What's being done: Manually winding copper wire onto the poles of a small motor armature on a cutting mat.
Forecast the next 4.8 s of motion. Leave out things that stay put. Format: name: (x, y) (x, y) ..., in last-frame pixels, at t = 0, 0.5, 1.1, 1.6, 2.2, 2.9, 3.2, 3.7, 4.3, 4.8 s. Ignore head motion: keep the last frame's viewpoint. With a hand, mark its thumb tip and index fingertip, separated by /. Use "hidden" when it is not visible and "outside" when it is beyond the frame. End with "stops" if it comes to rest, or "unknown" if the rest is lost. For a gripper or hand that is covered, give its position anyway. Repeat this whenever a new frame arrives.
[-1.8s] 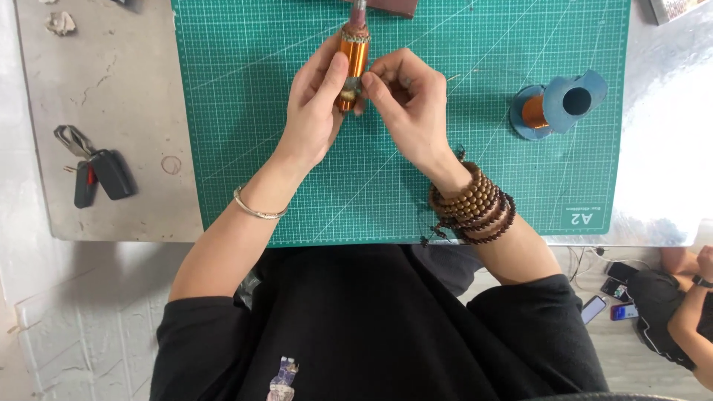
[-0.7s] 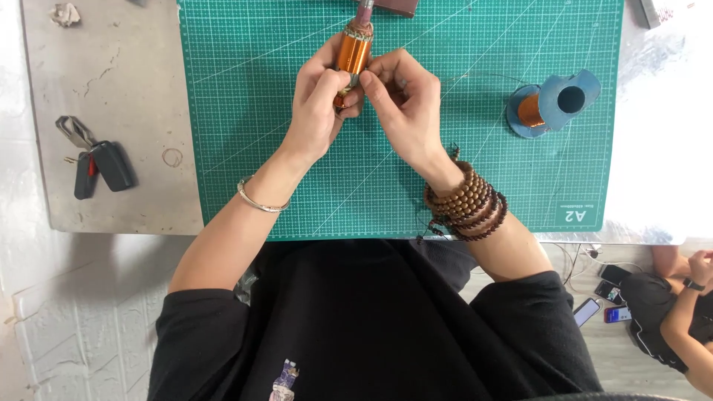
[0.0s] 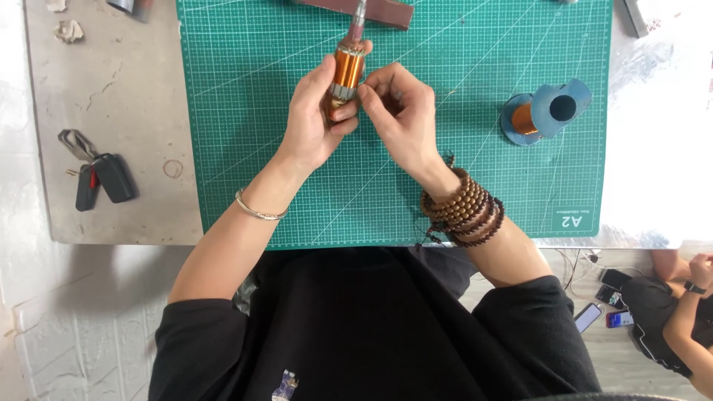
left hand: (332, 58)/(372, 45) (345, 64)/(366, 61) (356, 76)/(372, 57) (353, 89)/(370, 74) (345, 74)/(376, 53) (353, 91)/(370, 76) (351, 94)/(374, 60) (345, 67)/(365, 41) (350, 71)/(374, 63) (340, 63)/(359, 37)

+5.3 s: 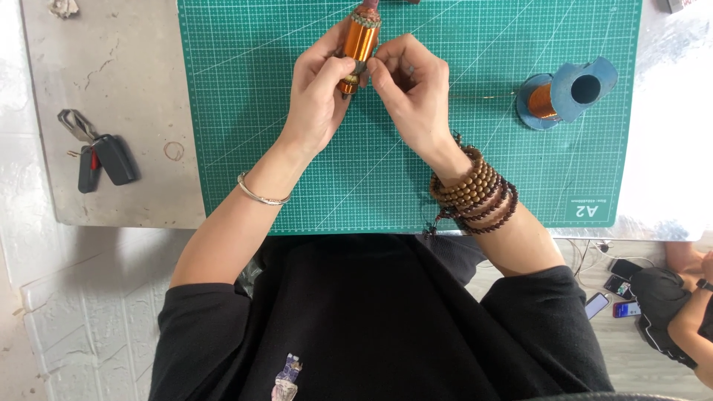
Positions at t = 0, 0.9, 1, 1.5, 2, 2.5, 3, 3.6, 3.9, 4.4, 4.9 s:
left hand: (355, 59)/(371, 17) (349, 42)/(374, 20) (346, 39)/(376, 21) (351, 62)/(374, 31) (348, 63)/(375, 35) (347, 43)/(373, 18) (355, 45)/(378, 29) (341, 41)/(371, 24) (355, 69)/(380, 42) (353, 63)/(378, 35) (341, 43)/(375, 28)

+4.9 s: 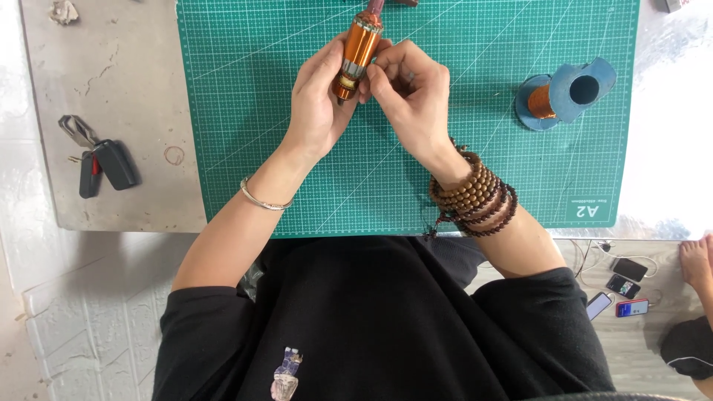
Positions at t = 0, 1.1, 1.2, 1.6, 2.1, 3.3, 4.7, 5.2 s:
left hand: (339, 46)/(372, 30) (357, 63)/(381, 45) (356, 69)/(381, 43) (355, 66)/(380, 44) (348, 51)/(373, 29) (352, 79)/(372, 44) (359, 73)/(372, 51) (341, 45)/(368, 31)

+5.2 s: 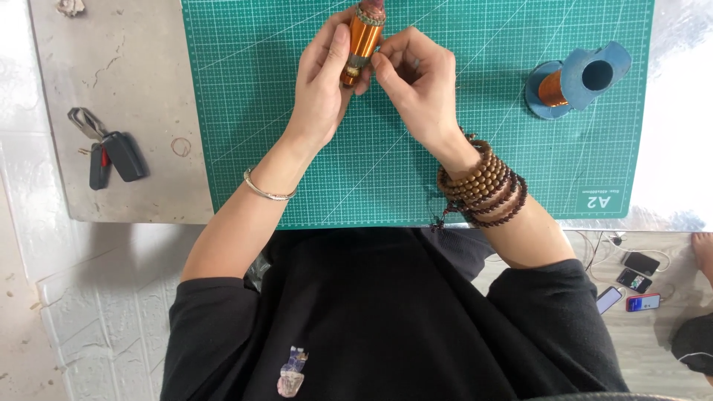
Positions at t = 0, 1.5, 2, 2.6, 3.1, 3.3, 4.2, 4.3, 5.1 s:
left hand: (345, 31)/(372, 15) (357, 58)/(377, 25) (353, 43)/(378, 23) (357, 53)/(378, 24) (357, 34)/(384, 21) (351, 34)/(371, 12) (358, 36)/(372, 16) (356, 36)/(375, 19) (346, 30)/(371, 14)

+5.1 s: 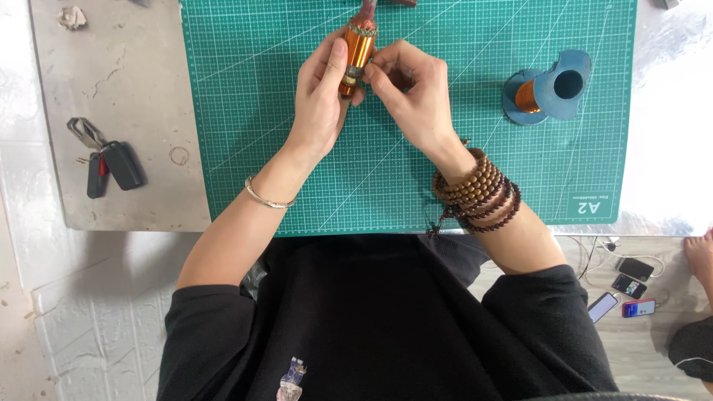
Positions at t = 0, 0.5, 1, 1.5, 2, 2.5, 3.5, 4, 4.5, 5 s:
blue spool of copper wire: (544, 91) (533, 94) (533, 94) (528, 94) (526, 96) (524, 95) (521, 94) (515, 96) (515, 96) (506, 95)
left hand: (342, 44)/(366, 28) (353, 49)/(375, 35) (353, 66)/(373, 37) (354, 63)/(371, 43) (354, 64)/(371, 38) (354, 70)/(370, 36) (356, 65)/(372, 35) (354, 64)/(372, 41) (350, 47)/(366, 19) (345, 42)/(369, 19)

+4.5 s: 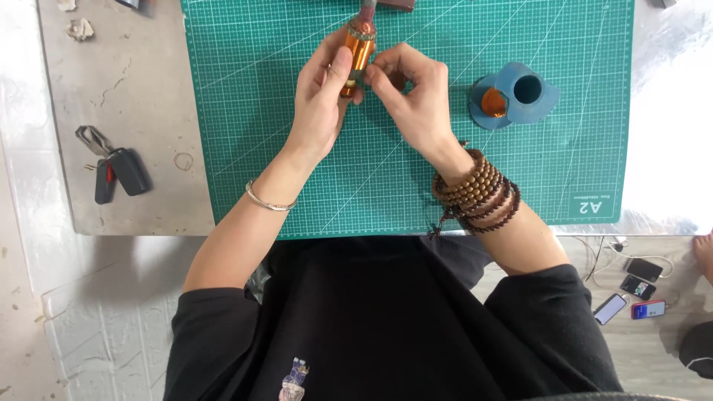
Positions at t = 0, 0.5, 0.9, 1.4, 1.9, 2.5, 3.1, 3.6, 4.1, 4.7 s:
blue spool of copper wire: (509, 97) (501, 97) (496, 97) (489, 96) (483, 95) (473, 94) (469, 91) stops
left hand: (346, 53)/(362, 26) (342, 48)/(365, 26) (353, 55)/(366, 32) (337, 49)/(365, 36) (351, 54)/(370, 36) (341, 55)/(362, 31) (347, 51)/(365, 24) (354, 73)/(367, 45) (349, 55)/(369, 34) (351, 56)/(368, 41)

